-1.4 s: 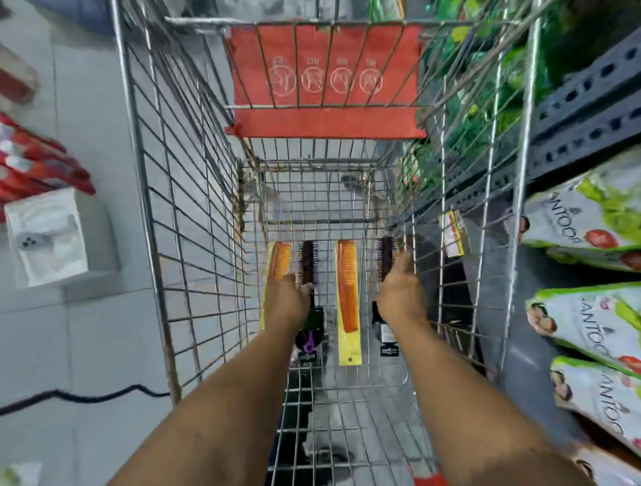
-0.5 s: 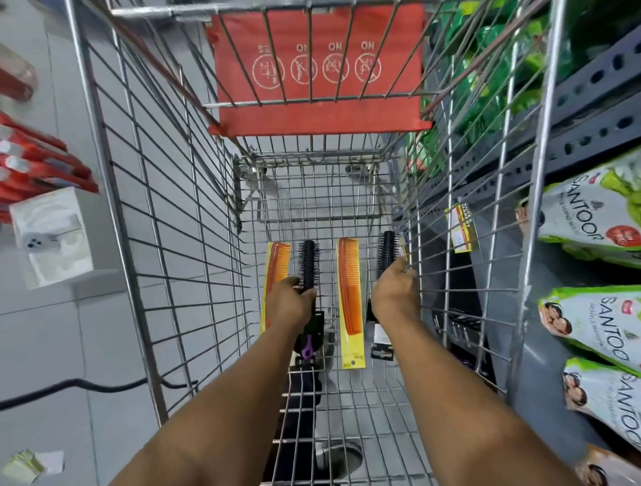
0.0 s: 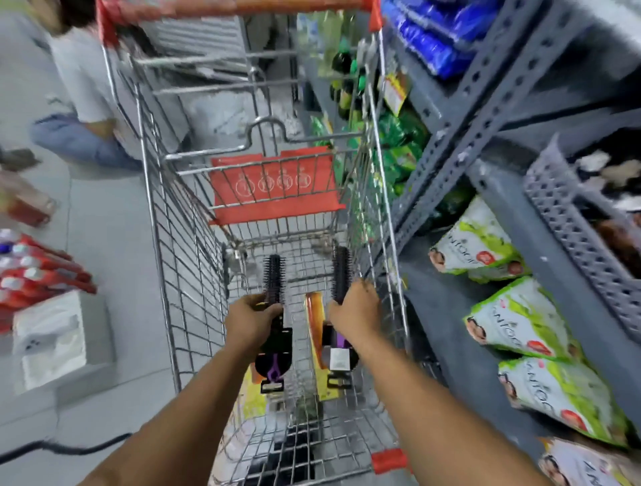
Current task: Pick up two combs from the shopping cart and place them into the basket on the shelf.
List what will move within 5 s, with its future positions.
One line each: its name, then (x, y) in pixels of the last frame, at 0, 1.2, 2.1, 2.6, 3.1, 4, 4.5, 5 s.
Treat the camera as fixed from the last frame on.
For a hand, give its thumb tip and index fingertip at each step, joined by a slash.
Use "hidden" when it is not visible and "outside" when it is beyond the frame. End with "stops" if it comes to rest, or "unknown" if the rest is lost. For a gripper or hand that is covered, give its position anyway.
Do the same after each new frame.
black and purple round hairbrush with green band: (273, 321) outside outside outside outside stops
black and purple round hairbrush with white label: (340, 316) outside outside outside outside hidden hidden hidden
orange comb on yellow card: (252, 386) (252, 386) (252, 386) (252, 386) (252, 386) (252, 386) (252, 386) (261, 349)
left hand: (282, 305)/(267, 298) outside outside outside outside (253, 289)/(242, 271) (262, 333)/(259, 322) (251, 346)/(249, 344)

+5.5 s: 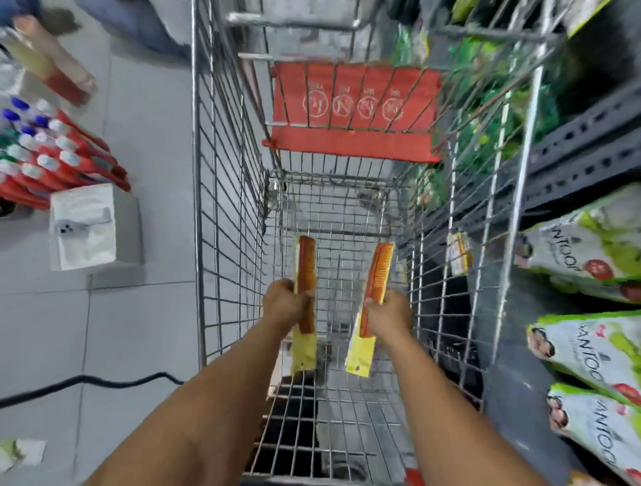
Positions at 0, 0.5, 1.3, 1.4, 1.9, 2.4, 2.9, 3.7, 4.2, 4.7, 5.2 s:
orange comb on yellow card: (304, 304) (339, 329) outside outside hidden hidden hidden outside outside outside outside
orange comb on yellow card: (371, 308) (425, 377) outside hidden hidden hidden hidden hidden hidden hidden outside
left hand: (314, 291)/(306, 292) (359, 309)/(355, 305) outside unknown
right hand: (369, 298)/(370, 300) (430, 342)/(431, 373) unknown

